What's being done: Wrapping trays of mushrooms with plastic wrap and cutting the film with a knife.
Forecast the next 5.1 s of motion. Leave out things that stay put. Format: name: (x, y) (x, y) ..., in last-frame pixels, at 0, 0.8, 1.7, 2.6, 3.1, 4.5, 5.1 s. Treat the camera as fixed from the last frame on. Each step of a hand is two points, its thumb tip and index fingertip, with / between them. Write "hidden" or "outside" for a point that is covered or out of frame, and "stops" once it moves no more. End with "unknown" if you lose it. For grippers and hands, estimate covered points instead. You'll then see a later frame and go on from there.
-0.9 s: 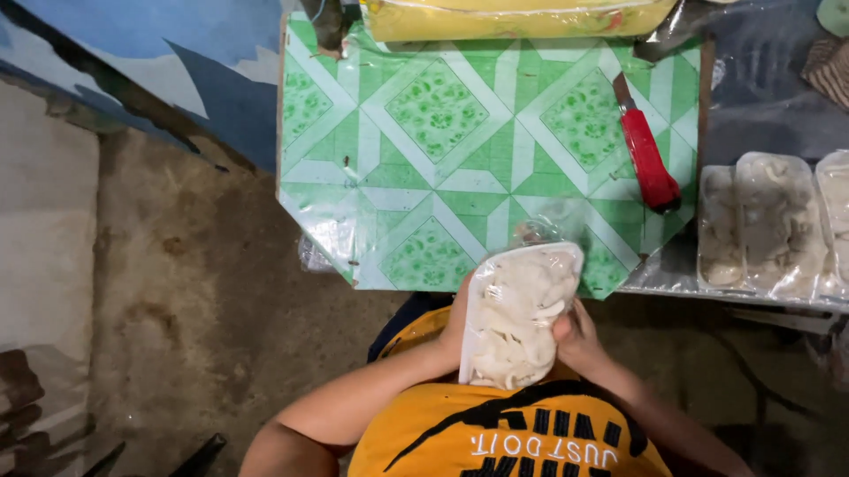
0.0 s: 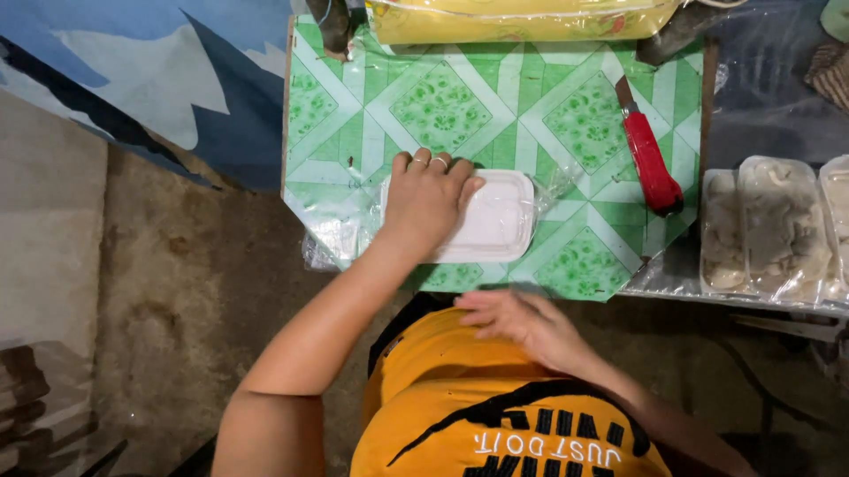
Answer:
left hand: (480, 181)/(464, 174) (473, 153)/(485, 157) (516, 208)/(507, 170) (519, 201)/(507, 160) (512, 229)/(516, 213) (506, 209)/(498, 229) (503, 203)/(498, 229)
right hand: (514, 285)/(468, 279) (555, 218)/(567, 221) (612, 195)/(633, 179) (573, 209)/(552, 180) (586, 249)/(550, 250) (545, 275)/(544, 273) (582, 276)/(578, 256)

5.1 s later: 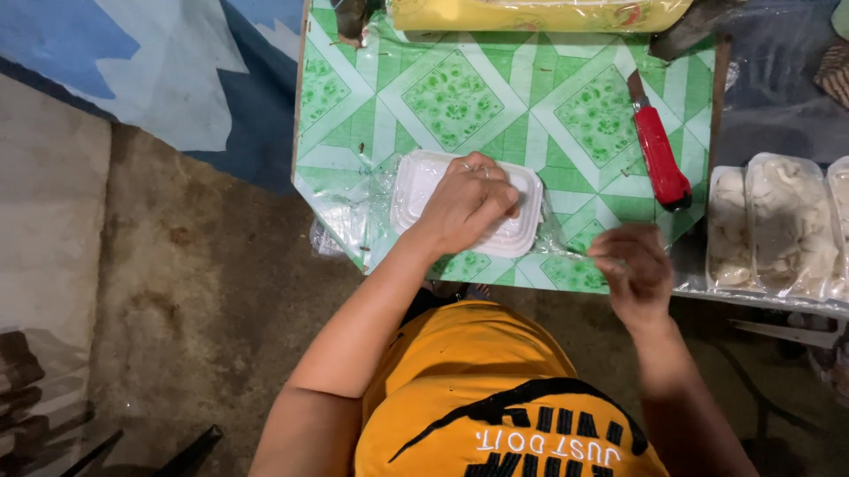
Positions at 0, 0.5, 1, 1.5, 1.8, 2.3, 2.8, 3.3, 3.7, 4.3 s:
white mushroom tray in plastic wrap: (467, 203) (467, 200) (471, 198) (469, 202) (469, 203) (470, 204) (470, 203) (470, 204) (455, 197) (449, 198)
left hand: (516, 192)/(510, 219) (517, 193)/(507, 212) (515, 185)/(502, 192) (532, 234)/(528, 187) (523, 255)/(534, 189) (521, 255)/(535, 185) (514, 252)/(541, 187) (522, 262)/(548, 206) (370, 235)/(359, 196) (245, 259)/(260, 241)
right hand: (592, 267)/(588, 249) (626, 211)/(605, 231) (623, 182)/(616, 214) (609, 187)/(607, 210) (628, 213)/(616, 227) (630, 225)/(603, 239) (616, 183)/(609, 209) (628, 188)/(624, 187) (429, 259)/(435, 143) (421, 269)/(426, 136)

